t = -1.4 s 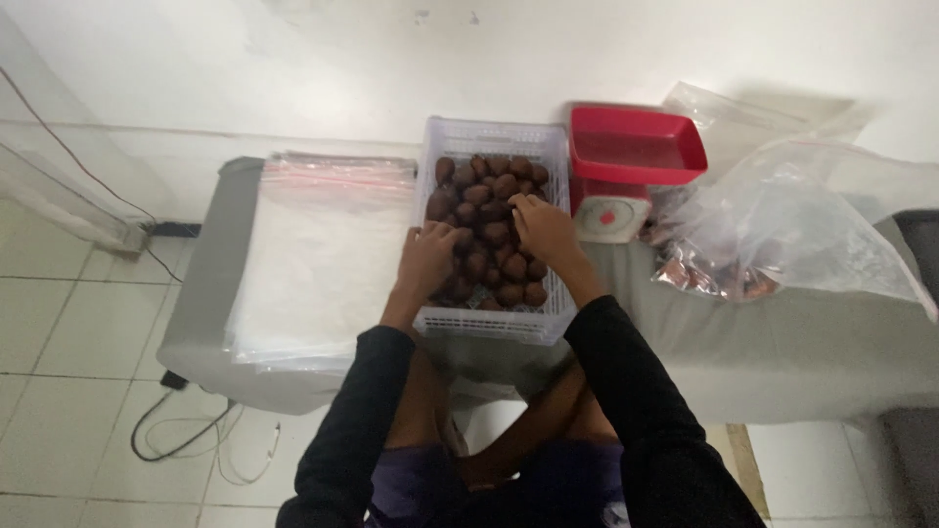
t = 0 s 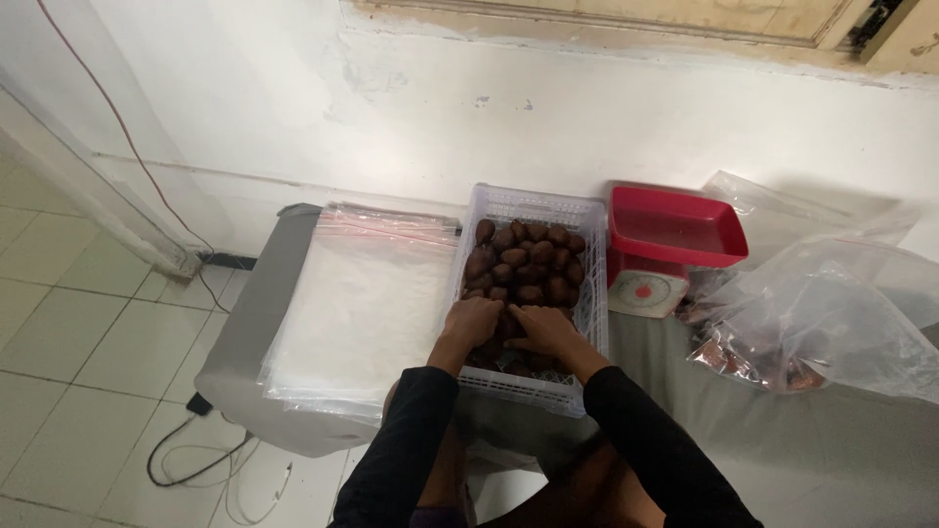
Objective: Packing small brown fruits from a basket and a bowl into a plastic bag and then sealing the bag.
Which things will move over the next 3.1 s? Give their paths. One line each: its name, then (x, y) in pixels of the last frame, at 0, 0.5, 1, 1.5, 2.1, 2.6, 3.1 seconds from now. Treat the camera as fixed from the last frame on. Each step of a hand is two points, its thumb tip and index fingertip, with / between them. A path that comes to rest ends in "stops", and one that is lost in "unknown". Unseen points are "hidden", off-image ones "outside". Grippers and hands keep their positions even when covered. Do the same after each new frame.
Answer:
handful of small brown fruits: hidden (512, 319) (528, 298) (530, 288) (532, 294) (528, 297) (684, 186)
right hand: (505, 345)/(511, 307) (509, 344)/(513, 304) (516, 323)/(530, 290) (516, 301)/(538, 274) (512, 300)/(533, 277) (509, 303)/(529, 284) (659, 196)/(688, 175)

